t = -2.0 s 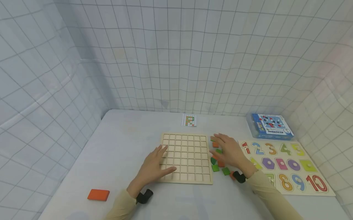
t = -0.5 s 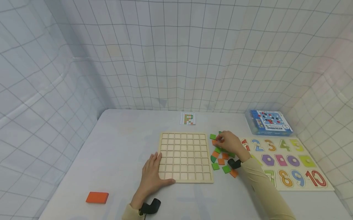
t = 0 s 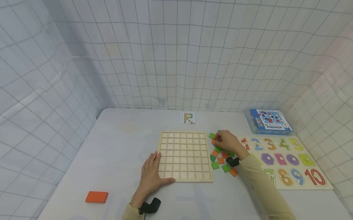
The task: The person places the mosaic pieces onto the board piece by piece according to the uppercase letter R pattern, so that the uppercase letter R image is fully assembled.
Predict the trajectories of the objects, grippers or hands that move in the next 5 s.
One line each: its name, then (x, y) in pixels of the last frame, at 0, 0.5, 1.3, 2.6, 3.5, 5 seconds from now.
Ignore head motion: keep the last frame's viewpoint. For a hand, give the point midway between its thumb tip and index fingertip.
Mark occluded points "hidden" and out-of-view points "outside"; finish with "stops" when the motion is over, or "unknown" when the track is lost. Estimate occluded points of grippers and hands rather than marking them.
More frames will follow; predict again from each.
orange square mosaic tile: (214, 142) (214, 141) (208, 138) (179, 138) stops
right hand: (208, 142) (208, 142) (202, 139) (172, 138) (171, 139) (179, 131)

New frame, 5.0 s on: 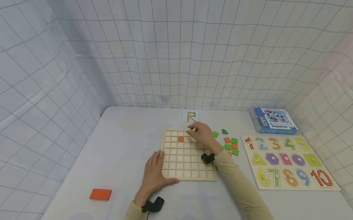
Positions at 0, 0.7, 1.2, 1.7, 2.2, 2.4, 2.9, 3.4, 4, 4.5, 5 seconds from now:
green square mosaic tile: (216, 134) (216, 134) (216, 134) (215, 134) (215, 134) (215, 134) (214, 135) (213, 133) (195, 135) (183, 142) (180, 144)
right hand: (182, 130) (200, 123) (206, 126) (208, 132) (209, 134) (209, 135) (209, 135) (208, 134) (190, 136) (179, 142) (175, 143)

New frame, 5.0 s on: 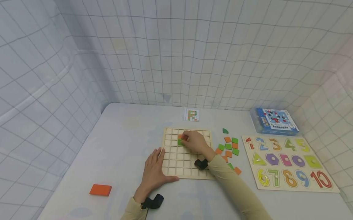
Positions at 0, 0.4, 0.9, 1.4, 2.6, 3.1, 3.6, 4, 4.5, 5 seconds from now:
right hand: (176, 141) (176, 142) (176, 143) (180, 144) (211, 129) (219, 132) (221, 137) (222, 139) (221, 138) (219, 136)

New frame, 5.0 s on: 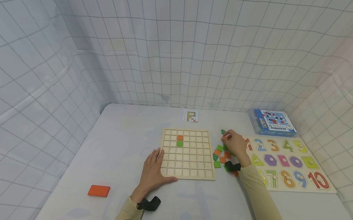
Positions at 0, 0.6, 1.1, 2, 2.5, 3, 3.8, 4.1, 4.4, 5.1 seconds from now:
orange square mosaic tile: (224, 137) (209, 134) (193, 137) (180, 148) stops
right hand: (217, 136) (203, 134) (187, 137) (175, 147) (174, 149) (174, 148) (175, 149) (174, 150) (174, 150) (189, 139)

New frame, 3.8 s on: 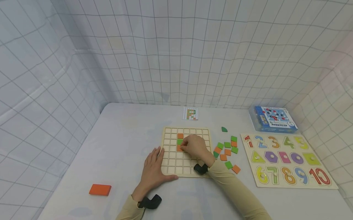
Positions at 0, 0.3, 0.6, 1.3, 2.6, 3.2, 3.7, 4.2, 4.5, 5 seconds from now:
green square mosaic tile: (220, 145) (220, 145) (220, 145) hidden (221, 145) (221, 145) (221, 145) (216, 144) (203, 144) (186, 149)
right hand: (175, 148) (175, 148) (175, 149) (189, 138) (213, 144) (214, 146) (213, 146) (208, 143) (197, 144) (180, 149)

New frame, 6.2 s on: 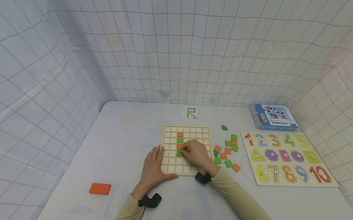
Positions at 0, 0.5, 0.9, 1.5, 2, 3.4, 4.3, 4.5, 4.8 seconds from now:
orange square mosaic tile: (217, 149) (217, 149) (217, 149) hidden hidden (217, 149) (217, 148) (217, 147) (209, 149)
right hand: (175, 152) (175, 153) (176, 153) (185, 143) (200, 135) (210, 149) (210, 148) (209, 146) (202, 148)

